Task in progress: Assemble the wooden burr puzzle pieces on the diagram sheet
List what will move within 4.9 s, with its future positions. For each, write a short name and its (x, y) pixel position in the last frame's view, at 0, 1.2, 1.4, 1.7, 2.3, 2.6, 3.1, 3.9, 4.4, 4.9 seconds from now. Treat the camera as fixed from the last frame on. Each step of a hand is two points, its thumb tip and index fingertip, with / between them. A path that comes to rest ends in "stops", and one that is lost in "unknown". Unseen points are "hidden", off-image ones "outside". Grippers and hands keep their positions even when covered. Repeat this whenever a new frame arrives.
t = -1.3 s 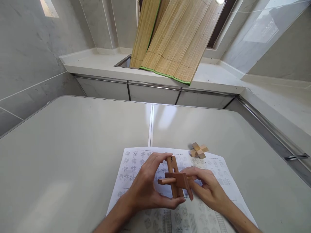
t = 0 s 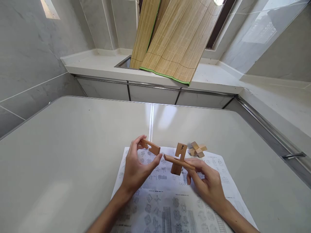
flat wooden piece with narrow side notch: (150, 146) (133, 158) (130, 157) stops
flat wooden piece with wide C notch: (179, 159) (172, 166) (169, 175) (167, 182) (164, 180) (163, 180) (168, 176) (173, 170) (140, 155) (119, 166)
flat wooden piece with closed slot: (179, 162) (173, 168) (170, 178) (167, 186) (163, 198) (162, 198) (165, 192) (172, 191) (171, 189) (156, 160)
left hand: (159, 153)/(145, 136) (140, 162)/(133, 145) (151, 162)/(153, 161) (167, 174)/(164, 179) (166, 174)/(157, 179) (166, 172)/(157, 178) (171, 167)/(162, 174) (175, 160)/(166, 168) (140, 147)/(133, 157) (119, 155)/(113, 155)
right hand: (188, 167)/(184, 164) (182, 173)/(178, 172) (181, 179)/(176, 180) (180, 186)/(174, 187) (180, 195)/(171, 201) (179, 195)/(170, 200) (182, 192)/(171, 195) (180, 191)/(169, 190) (175, 192)/(170, 192) (157, 156)/(160, 164)

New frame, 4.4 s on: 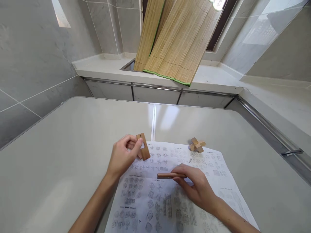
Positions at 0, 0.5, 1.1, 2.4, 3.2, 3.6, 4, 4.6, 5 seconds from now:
flat wooden piece with wide C notch: (143, 147) (122, 159) (129, 160) (124, 153) (130, 152) stops
flat wooden piece with closed slot: (171, 175) (157, 154) (140, 147) (138, 146) (141, 142) stops
light wooden block with square notch: (197, 145) (197, 145) (197, 145) (197, 144) (170, 156) (169, 160) (172, 164) (173, 163) (174, 161)
light wooden block with thin round neck: (197, 145) (197, 145) (197, 145) hidden (166, 154) (164, 159) (166, 164) (166, 164) (162, 154)
light wooden block with square notch: (197, 145) (197, 145) (197, 145) hidden (171, 154) (169, 160) (173, 165) (173, 163) (168, 156)
left hand: (144, 139)/(138, 148) (125, 147)/(120, 147) (125, 150)/(122, 144) (142, 153)/(142, 146) (175, 161)/(173, 148) (175, 170)/(171, 145) (180, 179)/(176, 154) (181, 177)/(176, 151) (178, 163)/(175, 146)
right hand: (174, 178)/(170, 178) (159, 148)/(162, 156) (146, 142)/(149, 146) (195, 147)/(204, 154) (178, 154)/(181, 168) (175, 167)/(174, 178) (169, 175)/(167, 172) (169, 170)/(169, 160) (171, 170)/(169, 148)

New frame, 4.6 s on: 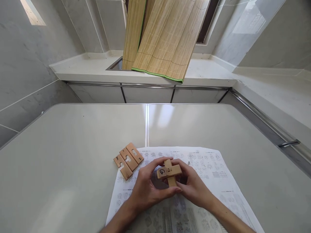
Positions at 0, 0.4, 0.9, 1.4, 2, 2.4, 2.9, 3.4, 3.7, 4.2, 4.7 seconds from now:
light wooden block with square notch: (170, 173) (171, 172) (171, 166) (165, 173) (165, 173) (165, 173) (165, 173) (165, 173) (165, 173) (167, 174) (168, 179)
light wooden block with thin round neck: (163, 172) (159, 162) (151, 156) (157, 169) (165, 175) (167, 175) (156, 173) (156, 174) (156, 173) (160, 176) (161, 181)
light wooden block with square notch: (171, 171) (165, 164) (154, 152) (159, 162) (166, 174) (168, 173) (181, 170) (174, 176) (174, 174) (173, 174) (173, 179)
left hand: (180, 191)/(172, 160) (175, 176)/(171, 155) (150, 153)/(159, 153) (156, 156)/(160, 159) (170, 174)/(169, 162) (177, 190)/(171, 163) (161, 184)/(161, 161) (161, 186)/(159, 164) (163, 186)/(160, 163) (167, 188)/(165, 164) (168, 191)/(166, 170)
right hand: (166, 182)/(165, 169) (168, 184)/(164, 156) (169, 179)/(169, 157) (169, 183)/(164, 163) (171, 174)/(169, 168) (173, 173)/(170, 170) (185, 157)/(179, 163) (175, 163)/(173, 168) (173, 162)/(171, 166) (173, 162)/(170, 166) (171, 165)/(168, 169)

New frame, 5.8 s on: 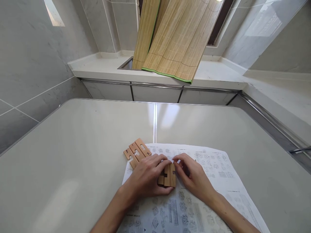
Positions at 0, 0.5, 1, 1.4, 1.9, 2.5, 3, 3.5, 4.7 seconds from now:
light wooden block with square notch: (167, 175) (161, 176) (150, 184) (147, 187) (142, 180) stops
light wooden block with thin round neck: (161, 177) (156, 173) (147, 172) (146, 173) (142, 170) stops
light wooden block with square notch: (173, 175) (166, 181) (159, 195) (150, 209) (139, 193) stops
left hand: (171, 186)/(173, 165) (152, 155)/(152, 147) (122, 131)/(124, 134) (127, 132)/(128, 136) (127, 133)/(130, 137) (131, 135)/(132, 140) (134, 137)/(133, 141) stops
right hand: (177, 164)/(173, 164) (172, 176)/(167, 169) (162, 186)/(155, 181) (156, 210)/(162, 208) (159, 229)/(149, 219) (162, 199)/(165, 206) (163, 196)/(166, 204) stops

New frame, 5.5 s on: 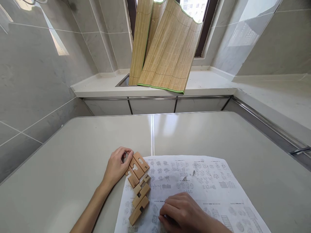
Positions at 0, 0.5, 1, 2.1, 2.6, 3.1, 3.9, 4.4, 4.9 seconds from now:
flat wooden piece with narrow side notch: (136, 168) (136, 168) (137, 171) (135, 167) (136, 166) (136, 165) (137, 164) (147, 170) (180, 191)
flat wooden piece with wide C notch: (132, 177) (132, 177) (132, 175) (131, 173) hidden hidden hidden (140, 177) (158, 175)
flat wooden piece with closed slot: (141, 162) (141, 162) (143, 165) (140, 163) (140, 160) (140, 159) (142, 159) (155, 162) (189, 186)
left hand: (133, 152)/(133, 156) (134, 153)/(134, 155) (144, 174)/(147, 161) (144, 170)/(139, 151) (146, 166)/(135, 151) (145, 165)/(136, 152) (146, 167)/(139, 151) (159, 175)/(148, 149) (194, 208)/(191, 167)
right hand: (165, 212)/(166, 221) (163, 212)/(165, 221) (164, 210)/(166, 220) (165, 212)/(167, 222) (165, 211)/(167, 222) (165, 212)/(167, 222) (164, 213)/(166, 223) (173, 187)/(164, 189) unknown

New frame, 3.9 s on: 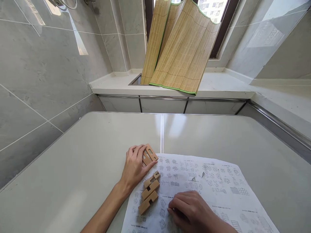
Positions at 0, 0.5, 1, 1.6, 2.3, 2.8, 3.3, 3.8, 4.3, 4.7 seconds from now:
flat wooden piece with narrow side notch: (147, 157) (158, 162) (189, 185) (191, 171) (192, 168) (193, 166) (194, 165) (194, 166) hidden hidden
flat wooden piece with wide C notch: hidden (151, 167) (168, 168) (185, 169) (184, 166) (191, 172) (189, 173) (191, 175) (187, 169) (181, 165)
flat wooden piece with closed slot: (152, 153) (166, 155) (198, 182) (200, 173) (202, 172) (202, 172) (203, 171) (203, 172) (202, 168) (196, 166)
left hand: (155, 161)/(149, 146) (169, 169)/(160, 144) (202, 204)/(202, 164) (192, 191)/(182, 164) (184, 173)/(174, 171) (184, 173)/(186, 179) (184, 171)/(185, 179) (187, 175)/(191, 178) (184, 169)/(187, 177) (176, 163)/(179, 173)
right hand: (172, 206)/(173, 215) (182, 181)/(173, 183) unknown

